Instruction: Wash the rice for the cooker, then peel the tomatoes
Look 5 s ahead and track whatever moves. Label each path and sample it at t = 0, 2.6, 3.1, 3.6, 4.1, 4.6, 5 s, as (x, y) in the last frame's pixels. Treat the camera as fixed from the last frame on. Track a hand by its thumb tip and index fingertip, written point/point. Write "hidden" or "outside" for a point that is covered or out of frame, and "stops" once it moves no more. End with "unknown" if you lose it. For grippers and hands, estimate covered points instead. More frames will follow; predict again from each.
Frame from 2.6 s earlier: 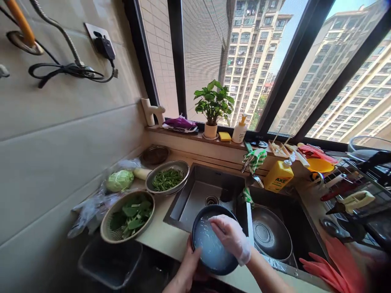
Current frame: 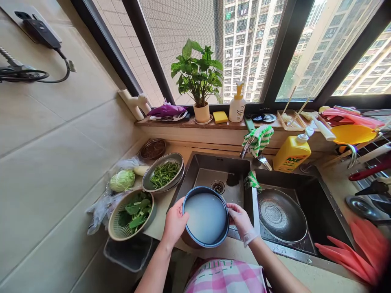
rice cooker inner pot: (205, 217) (216, 212) (215, 211) (213, 211) stops
left hand: (187, 215)/(192, 197) (208, 201)/(213, 194) (211, 201)/(214, 192) (214, 201)/(214, 191) (216, 201)/(214, 190) stops

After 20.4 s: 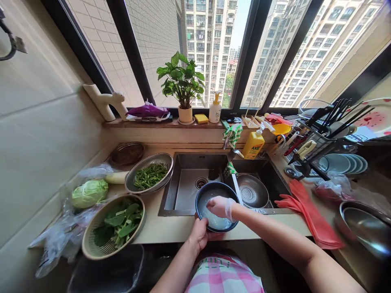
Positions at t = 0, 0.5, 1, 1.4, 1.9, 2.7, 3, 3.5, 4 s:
rice cooker inner pot: (217, 207) (214, 198) (214, 197) (213, 197) (213, 190) (206, 188) (205, 188) (204, 188) (201, 191)
left hand: (212, 222)/(211, 216) (210, 212)/(210, 207) (210, 209)/(210, 205) (208, 209)/(208, 205) (209, 202)/(206, 198) (201, 199)/(189, 190) (201, 197)/(184, 185) (200, 194)/(185, 182) unknown

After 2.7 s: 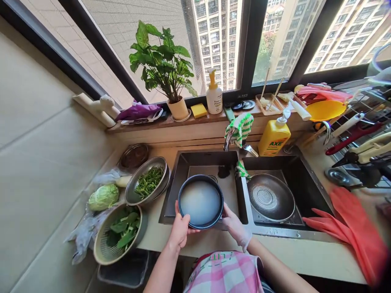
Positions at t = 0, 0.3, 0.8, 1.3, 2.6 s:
left hand: (193, 217)/(182, 203) (192, 216)/(176, 198) (192, 211)/(176, 195) unknown
right hand: (222, 221)/(213, 200) (219, 224)/(211, 202) (217, 222)/(209, 202) (214, 218)/(211, 202) unknown

